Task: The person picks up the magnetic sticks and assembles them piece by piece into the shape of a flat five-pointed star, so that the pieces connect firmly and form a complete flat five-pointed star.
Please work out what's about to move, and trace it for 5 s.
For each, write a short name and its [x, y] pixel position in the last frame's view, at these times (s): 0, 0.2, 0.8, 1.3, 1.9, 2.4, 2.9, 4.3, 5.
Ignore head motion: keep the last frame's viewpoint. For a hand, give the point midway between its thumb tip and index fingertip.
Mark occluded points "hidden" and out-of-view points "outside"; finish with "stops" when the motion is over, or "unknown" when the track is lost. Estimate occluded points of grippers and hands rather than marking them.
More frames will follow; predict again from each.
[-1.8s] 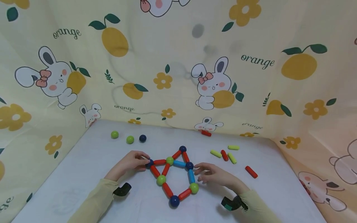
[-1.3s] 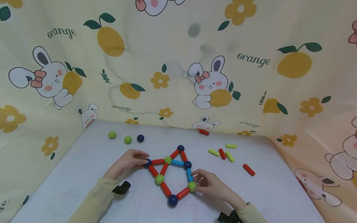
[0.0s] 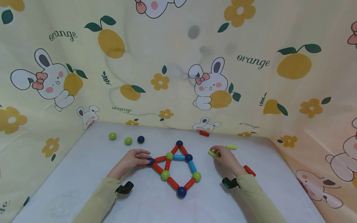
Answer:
lime green magnetic stick: [213, 154] [210, 154] [197, 159] stops
red magnetic stick: [222, 154] [222, 154] [222, 154] [222, 154] [222, 153] [218, 159] [218, 157] [204, 169] [204, 170]
right hand: [215, 154] [212, 153] [200, 158] [217, 152] [223, 153] [221, 157] [219, 156] [209, 166] [203, 178]

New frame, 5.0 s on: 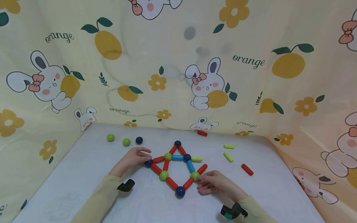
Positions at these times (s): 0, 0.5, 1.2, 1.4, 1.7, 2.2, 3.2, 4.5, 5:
lime green magnetic stick: [197, 159] [191, 151] [184, 146] [184, 146] [183, 146] [181, 145] [181, 145] [167, 147] [167, 147]
red magnetic stick: [202, 169] [199, 157] [194, 150] [194, 149] [193, 149] [192, 148] [193, 148] [178, 145] [178, 145]
left hand: [154, 155] [152, 165] [164, 163] [165, 162] [166, 162] [168, 163] [161, 145] [143, 136] [147, 138]
right hand: [201, 177] [201, 166] [199, 158] [199, 157] [198, 157] [198, 156] [203, 174] [204, 158] [204, 158]

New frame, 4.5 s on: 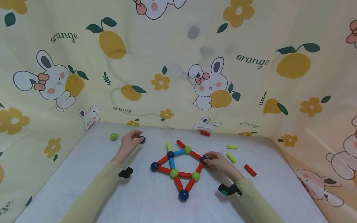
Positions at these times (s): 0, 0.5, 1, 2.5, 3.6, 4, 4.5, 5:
dark blue magnetic ball: [142, 140] [144, 140] [158, 140] [172, 139] stops
left hand: [146, 135] [150, 138] [163, 139] [175, 137] [175, 138] [175, 137] [176, 141] [169, 151]
right hand: [207, 158] [207, 158] [207, 157] [206, 158] [188, 143] [185, 143] [186, 144] [190, 146]

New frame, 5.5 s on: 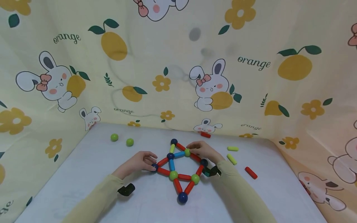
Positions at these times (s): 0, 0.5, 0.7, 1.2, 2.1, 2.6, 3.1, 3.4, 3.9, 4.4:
dark blue magnetic ball: [174, 142] [180, 141] stops
lime green magnetic stick: [232, 159] [232, 159] [232, 159] [232, 159] [220, 155] [201, 155] stops
left hand: [161, 163] [158, 155] [157, 151] stops
right hand: [192, 149] [195, 150] [204, 149] [231, 152] [222, 155] [204, 155] [202, 154] [214, 151] [243, 159] [250, 170]

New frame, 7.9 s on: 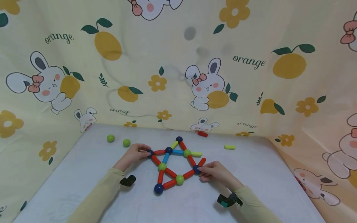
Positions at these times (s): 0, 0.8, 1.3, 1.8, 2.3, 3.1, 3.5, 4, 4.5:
magnetic stick-and-ball star frame: [174, 165] [176, 169] [181, 170] [186, 172] stops
lime green magnetic stick: [174, 145] [169, 149] [163, 157] [164, 163] [165, 168] stops
red magnetic stick: [183, 146] [177, 147] [169, 151] [168, 155] stops
dark blue magnetic ball: [179, 139] [170, 142] [160, 149] [158, 157] [158, 159] [158, 159] [158, 159] [158, 159] hidden
lime green magnetic stick: [196, 154] [192, 150] [183, 146] [180, 147] stops
red magnetic stick: [201, 162] [199, 156] [192, 148] [189, 148] stops
green magnetic ball: [127, 143] [127, 143] [127, 143] [127, 143] [127, 143] [130, 143] [148, 140] [173, 136] [181, 138]
left hand: [153, 151] [153, 163] [163, 182] [171, 191] [164, 173] [137, 142] [154, 139] [178, 135] [185, 137]
right hand: [201, 170] [202, 164] [202, 155] [206, 163] stops

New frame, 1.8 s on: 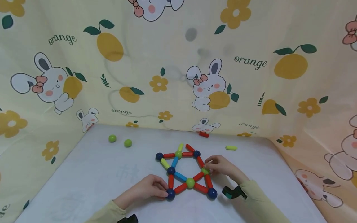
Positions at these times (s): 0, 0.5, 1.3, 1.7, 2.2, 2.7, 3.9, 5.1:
green magnetic ball: [128, 143] [128, 143] [131, 143] [149, 140] [175, 137] [182, 138] [180, 140] [181, 142]
left hand: [172, 191] [165, 173] [138, 142] [155, 139] [179, 135] [186, 137] [183, 139] [184, 140]
right hand: [208, 164] [208, 165] [209, 165] [208, 166] [208, 165] [208, 166] [201, 150] [193, 148]

